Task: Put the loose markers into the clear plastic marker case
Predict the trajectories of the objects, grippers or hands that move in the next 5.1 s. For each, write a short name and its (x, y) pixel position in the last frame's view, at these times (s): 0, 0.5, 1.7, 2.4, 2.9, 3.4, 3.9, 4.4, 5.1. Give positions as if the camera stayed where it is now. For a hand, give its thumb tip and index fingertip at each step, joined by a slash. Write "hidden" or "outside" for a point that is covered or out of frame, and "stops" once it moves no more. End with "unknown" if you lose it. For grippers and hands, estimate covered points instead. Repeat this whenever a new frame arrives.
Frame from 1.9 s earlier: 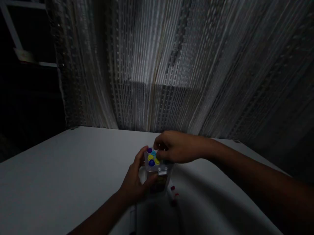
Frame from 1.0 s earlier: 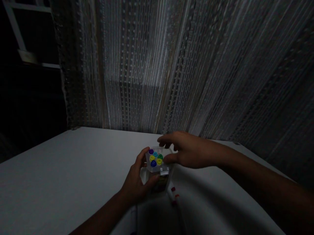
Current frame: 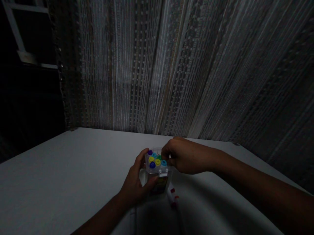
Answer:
red-capped white marker: (171, 187) (171, 187) (173, 178) (177, 174) (203, 138) (164, 148) (160, 150) (160, 151) (159, 152)
pink-capped white marker: (170, 197) (170, 197) (170, 197) (170, 197) (170, 197) (170, 197) (170, 197) (170, 197) (169, 182)
right hand: (172, 162)/(169, 167) (163, 159)/(156, 159) (175, 180)/(173, 175) (178, 174)/(180, 177) (218, 129)/(217, 129) (162, 133)/(162, 139) (159, 150)/(158, 154) (160, 150)/(158, 154) (168, 193)/(172, 193)

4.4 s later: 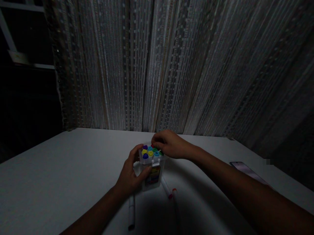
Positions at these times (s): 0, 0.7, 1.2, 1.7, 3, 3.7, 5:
pink-capped white marker: (166, 187) (164, 175) (171, 166) (187, 131) (157, 141) (156, 144) (151, 140)
right hand: (153, 144)/(152, 147) (163, 184)/(167, 184) (170, 164)/(171, 166) (198, 128)/(199, 131) (153, 135)/(158, 138) (154, 142)/(154, 146) (149, 138)/(151, 143)

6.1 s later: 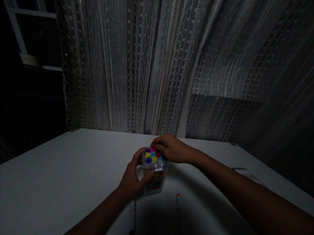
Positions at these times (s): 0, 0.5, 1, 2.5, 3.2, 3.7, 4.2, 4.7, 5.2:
right hand: (155, 146)/(151, 152) (156, 147)/(152, 153) (156, 148)/(152, 153) (156, 150)/(152, 153) (160, 144)/(153, 148) (161, 159)/(156, 154) (160, 153)/(155, 154) (164, 154)/(157, 153) (172, 147)/(170, 150)

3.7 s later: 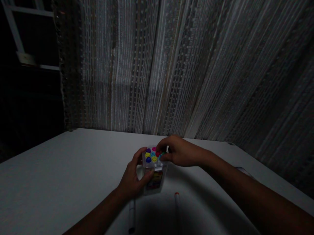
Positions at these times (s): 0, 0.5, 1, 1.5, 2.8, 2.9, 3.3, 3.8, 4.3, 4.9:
clear plastic marker case: (155, 172) (155, 171) (154, 171) (156, 171) (158, 175) (158, 175) (157, 174) (157, 174) (157, 174) (159, 176)
orange-capped white marker: (178, 211) (178, 211) (178, 211) (178, 211) (184, 133) (176, 136) (164, 147) (167, 145) (170, 143) (173, 152)
left hand: (152, 169)/(146, 148) (152, 169)/(147, 149) (152, 169)/(147, 149) (153, 169)/(147, 149) (155, 160)/(155, 146) (155, 163)/(154, 148) (155, 166)/(151, 146) (156, 167)/(150, 147) (156, 167)/(150, 148) (149, 163)/(153, 149)
right hand: (161, 159)/(156, 154) (161, 152)/(155, 154) (165, 154)/(157, 153) (172, 146)/(170, 150) (177, 123)/(180, 117) (170, 128)/(172, 121) (160, 137)/(160, 143) (157, 147)/(153, 151) (171, 126)/(166, 132) (192, 139)/(190, 141)

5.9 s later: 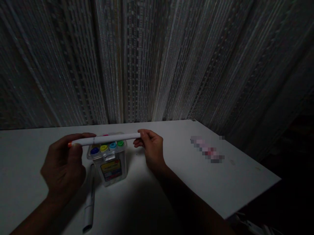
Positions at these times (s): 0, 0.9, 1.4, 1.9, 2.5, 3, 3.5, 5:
clear plastic marker case: (110, 163) (116, 158) stops
orange-capped white marker: (106, 139) (134, 144) hidden hidden hidden hidden hidden hidden
left hand: (80, 142)/(86, 135) (109, 151)/(104, 128) (96, 150)/(99, 131) (91, 123)/(101, 123) (92, 136)/(106, 134) (93, 137)/(106, 134) (90, 132)/(105, 128) (93, 140)/(104, 134)
right hand: (139, 130)/(138, 132) (147, 136)/(146, 141) unknown

